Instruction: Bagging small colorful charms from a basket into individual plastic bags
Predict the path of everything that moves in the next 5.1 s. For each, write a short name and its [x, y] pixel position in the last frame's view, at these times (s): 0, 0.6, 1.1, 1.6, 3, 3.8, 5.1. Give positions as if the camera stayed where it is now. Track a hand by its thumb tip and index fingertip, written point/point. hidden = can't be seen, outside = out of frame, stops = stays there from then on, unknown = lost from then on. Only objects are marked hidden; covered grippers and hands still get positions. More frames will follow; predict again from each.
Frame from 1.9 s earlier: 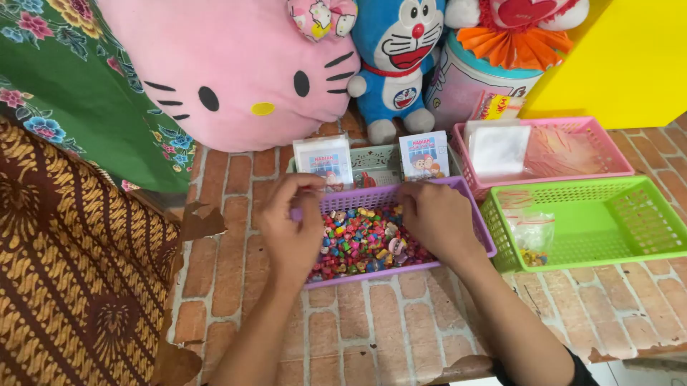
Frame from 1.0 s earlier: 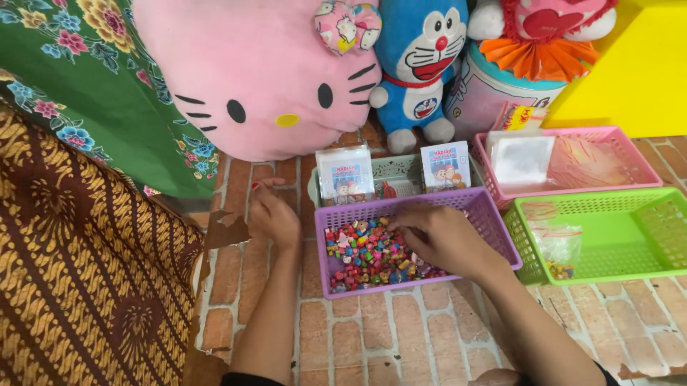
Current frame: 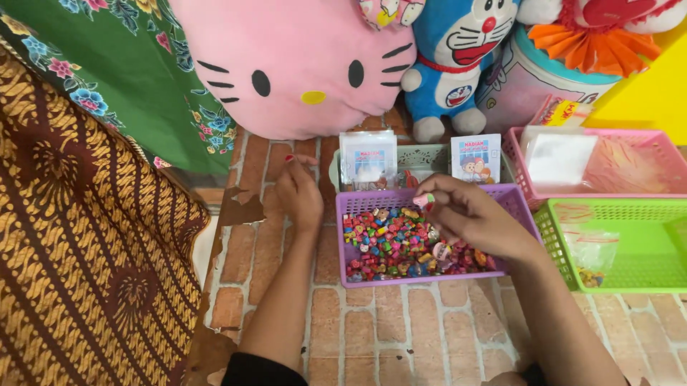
small pink charm: [424, 200] [416, 203] [440, 184] [445, 183] hidden [405, 214] [415, 221]
left hand: [290, 156]/[315, 162] [295, 157]/[320, 164] [299, 158]/[323, 167] [302, 160]/[326, 168] [319, 156]/[329, 162] [326, 163]/[332, 162] [327, 162]/[332, 163]
right hand: [437, 216]/[409, 203] [417, 220]/[403, 204] [438, 191]/[448, 180] [432, 194]/[446, 169] [410, 226]/[399, 222] [413, 217]/[402, 210] [415, 232]/[410, 220]

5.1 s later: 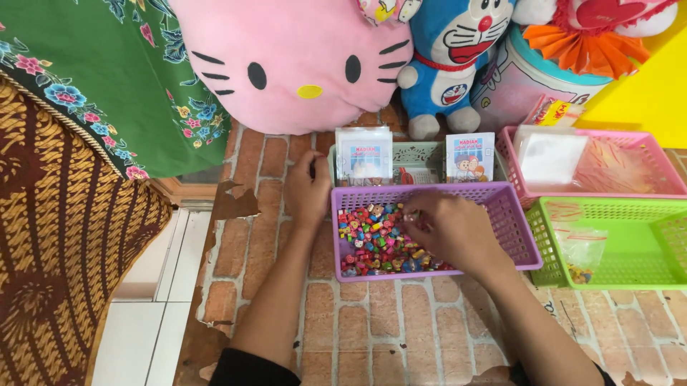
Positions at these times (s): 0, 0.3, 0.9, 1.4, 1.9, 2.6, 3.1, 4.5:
round pale pink charm: [435, 246] [435, 246] [435, 246] [433, 242] [426, 227] stops
left hand: [323, 157]/[328, 158] [322, 156]/[327, 156] [301, 149]/[315, 161] [357, 171]/[365, 187] [354, 167]/[369, 182] [349, 168]/[364, 181] [339, 167]/[348, 172] [604, 206]/[611, 148]
right hand: [410, 228]/[406, 216] [431, 205]/[423, 203] [445, 189]/[425, 188] [442, 245]/[421, 234] [429, 226]/[417, 223] [436, 200]/[427, 196] [433, 222]/[400, 215] [613, 171]/[609, 155]

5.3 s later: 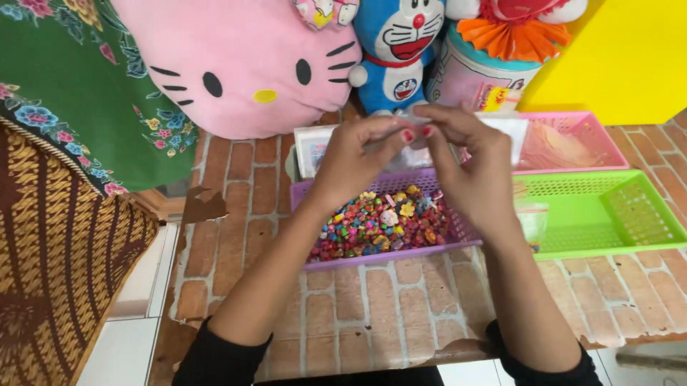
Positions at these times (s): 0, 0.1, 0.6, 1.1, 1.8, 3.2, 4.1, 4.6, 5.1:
small clear zip bag: [408, 145] [369, 153] [280, 151] [300, 153] [320, 164] [338, 192] [329, 197] [339, 184] [349, 177]
small cream charm: hidden hidden hidden hidden hidden [349, 178] [335, 196] [340, 194] [344, 193]
left hand: [409, 136]/[422, 128] [370, 146]/[377, 136] [273, 152]/[274, 145] [295, 160]/[294, 147] [317, 167]/[314, 156] [347, 193]/[347, 184] [338, 179]/[344, 179] [338, 188]/[354, 178] [339, 189]/[347, 179]
right hand: [426, 130]/[415, 113] [388, 145]/[379, 115] [340, 204]/[330, 207] [343, 214]/[331, 212] [374, 165]/[356, 153] [362, 169]/[343, 169] [344, 187]/[333, 180] [353, 177]/[348, 173] [367, 167]/[365, 166]

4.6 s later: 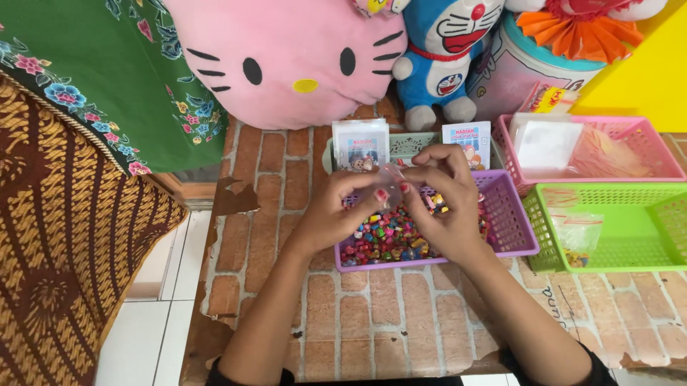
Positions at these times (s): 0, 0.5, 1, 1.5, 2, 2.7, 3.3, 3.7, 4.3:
small clear zip bag: [388, 187] [398, 180] [383, 186] [354, 167] [347, 155] [371, 186] [369, 184] [362, 174] [380, 194]
small cream charm: [387, 198] [392, 197] hidden hidden hidden hidden hidden [371, 184] hidden
small blue charm: hidden hidden hidden hidden hidden hidden hidden [408, 180] [389, 195]
left hand: [388, 191]/[403, 181] [385, 191]/[394, 181] [395, 194]/[399, 159] [361, 165]/[353, 135] [347, 158]/[338, 135] [379, 182]/[371, 157] [370, 174]/[361, 145] [359, 171]/[342, 141] [397, 206]/[367, 130]
right hand: [403, 181]/[398, 176] [420, 171]/[417, 170] [390, 195]/[385, 193] [378, 212]/[372, 206] [366, 242]/[353, 230] [371, 242]/[360, 226] [376, 231]/[386, 228] [405, 187]/[406, 178] [388, 197]/[390, 192]

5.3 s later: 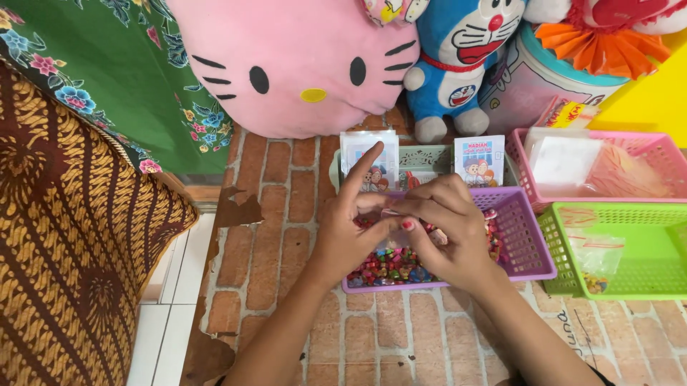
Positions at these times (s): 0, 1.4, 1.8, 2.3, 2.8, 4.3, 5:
small clear zip bag: [391, 223] [408, 204] [369, 165] [370, 159] [374, 158] [415, 196] [411, 202]
small cream charm: hidden hidden [357, 186] [353, 178] [357, 176] [388, 202] hidden
small blue charm: hidden hidden hidden hidden hidden [460, 176] [430, 185]
left hand: [407, 222]/[374, 144] [404, 223]/[412, 206] [379, 191]/[360, 149] [364, 185]/[366, 151] [362, 183]/[371, 151] [393, 209]/[410, 189] [410, 216]/[415, 196]
right hand: [404, 218]/[390, 208] [443, 196]/[433, 186] [394, 239]/[384, 237] [392, 258]/[382, 247] [387, 261]/[378, 249] [474, 177]/[468, 172] [439, 184]/[437, 178]

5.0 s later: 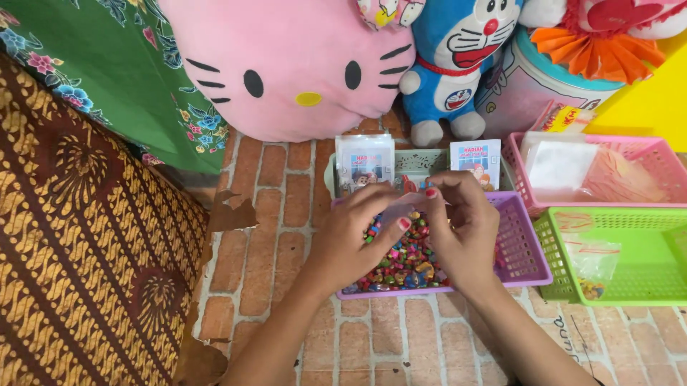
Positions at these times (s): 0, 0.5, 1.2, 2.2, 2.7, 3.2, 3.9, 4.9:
small clear zip bag: [406, 208] [392, 211] [388, 221] [391, 224] [384, 216] [389, 216] [378, 200] [373, 203]
small blue charm: hidden hidden hidden [387, 229] hidden hidden [368, 216] [364, 220]
small blue charm: [425, 191] [404, 202] [398, 204] [400, 208] [397, 213] [395, 218] hidden [375, 194]
left hand: [404, 223]/[409, 202] [390, 206]/[394, 211] [393, 212]/[392, 211] [393, 207]/[393, 200] [382, 193]/[396, 192] [385, 198]/[399, 193] [365, 186]/[377, 182] [358, 185]/[367, 184]
right hand: [434, 190]/[431, 184] [414, 202]/[411, 193] [401, 205]/[396, 193] [405, 207]/[397, 200] [402, 210]/[389, 202] [411, 210]/[403, 204] [368, 261]/[362, 258] [365, 258]/[363, 254]

